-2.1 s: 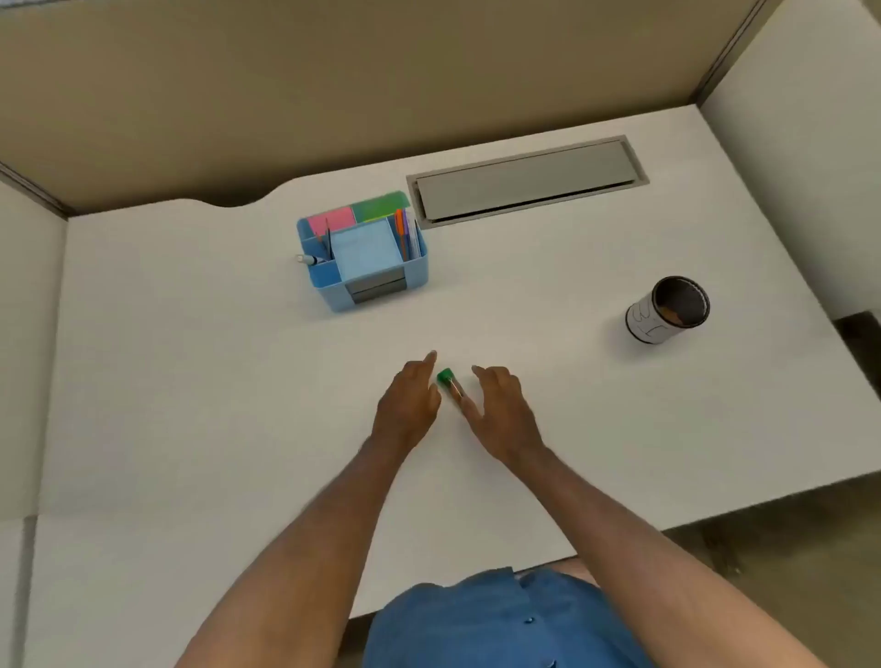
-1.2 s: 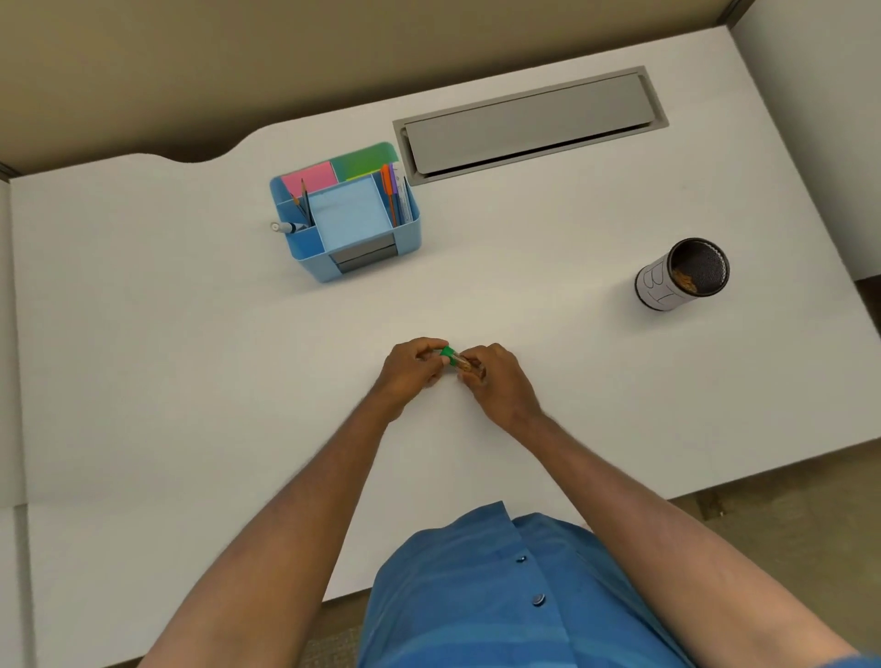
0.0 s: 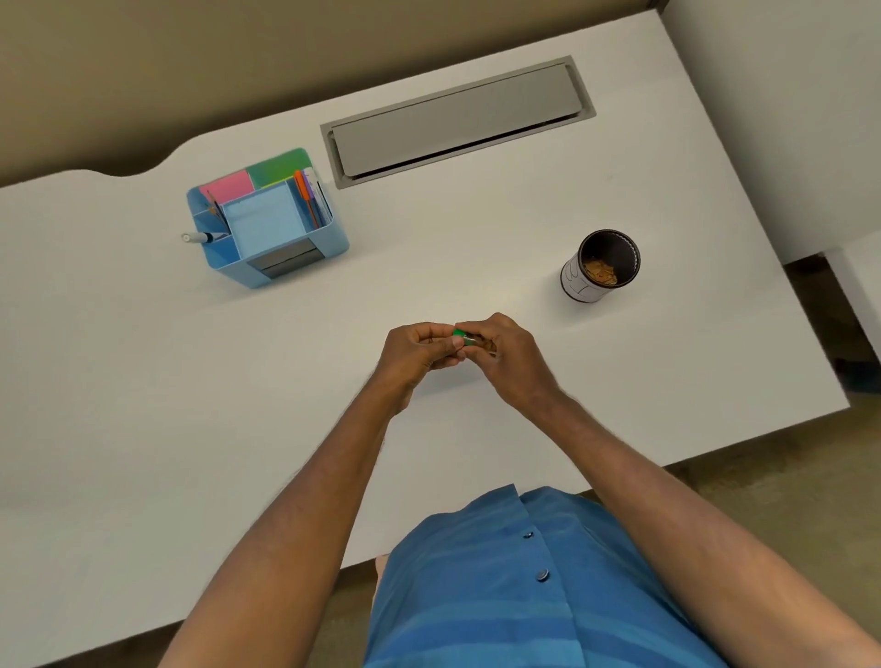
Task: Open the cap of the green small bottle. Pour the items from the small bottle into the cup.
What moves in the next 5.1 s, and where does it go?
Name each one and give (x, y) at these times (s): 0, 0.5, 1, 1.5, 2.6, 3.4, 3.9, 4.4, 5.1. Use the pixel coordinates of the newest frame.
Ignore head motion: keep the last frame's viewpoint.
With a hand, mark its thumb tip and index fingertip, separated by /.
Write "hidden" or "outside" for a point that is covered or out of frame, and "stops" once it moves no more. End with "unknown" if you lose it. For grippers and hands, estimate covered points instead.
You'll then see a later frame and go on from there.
small clear bottle: (476, 342) (468, 348) (498, 334) (540, 311) (638, 267) (643, 265) (640, 260) (638, 260) (608, 268)
green bottle cap: (461, 335) (445, 343) (415, 346) stops
left hand: (458, 343)/(459, 337) (442, 348)/(444, 343) (413, 357)/(408, 345) (435, 348)/(414, 320) (622, 286)/(601, 234) (625, 285)/(604, 232) (628, 284)/(606, 234) (627, 284)/(613, 233) (477, 321)/(463, 295)
right hand: (464, 350)/(458, 327) (459, 357)/(452, 333) (488, 342)/(485, 314) (534, 325)/(534, 295) (634, 278)/(636, 258) (638, 277)/(647, 244) (629, 269)/(645, 228) (629, 271)/(637, 243) (598, 291)/(603, 262)

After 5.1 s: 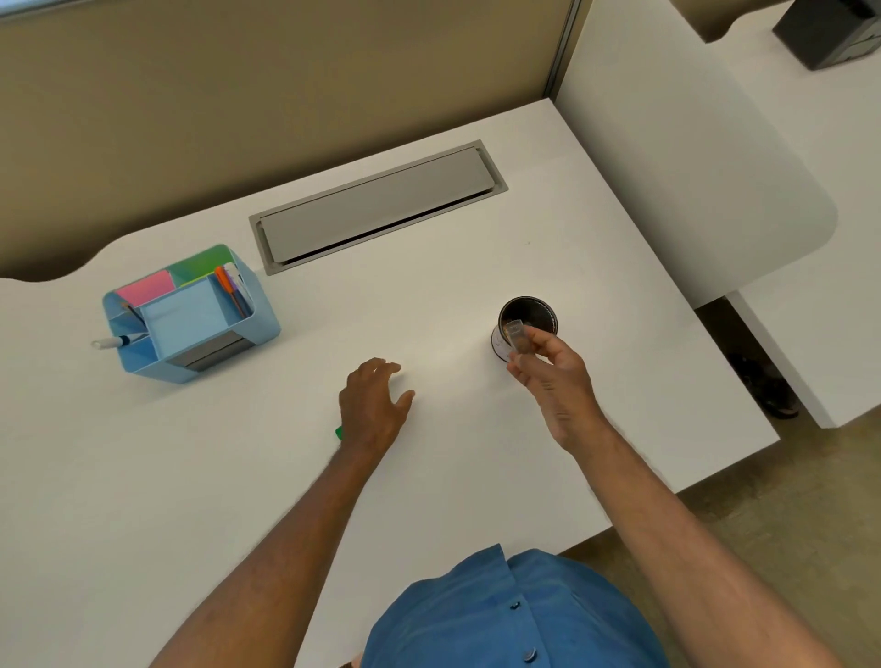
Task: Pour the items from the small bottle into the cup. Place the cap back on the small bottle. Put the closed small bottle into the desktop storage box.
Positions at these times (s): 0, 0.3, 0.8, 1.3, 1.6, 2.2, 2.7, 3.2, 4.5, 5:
small clear bottle: (519, 339) (479, 359) (423, 400) (370, 453) (350, 480) (320, 497) (317, 490) (311, 493) (173, 388) (132, 348)
green bottle cap: (339, 432) (339, 432) (341, 434) (334, 470) (317, 498) (286, 516) (285, 498) (279, 501) (152, 366) (118, 336)
left hand: (409, 396)/(394, 371) (354, 433)/(349, 410) (358, 436)/(349, 430) (335, 454)/(340, 455) (317, 479)/(323, 477) (291, 494)/(295, 493) (286, 500)/(296, 478) (278, 511)/(284, 483) (124, 399)/(131, 392) (119, 366)/(118, 363)
right hand: (513, 361)/(515, 332) (472, 379)/(475, 353) (425, 422)/(420, 394) (375, 466)/(364, 445) (356, 490)/(342, 468) (328, 509)/(312, 488) (316, 502)/(303, 483) (312, 508)/(299, 486) (151, 379)/(145, 348) (121, 350)/(111, 331)

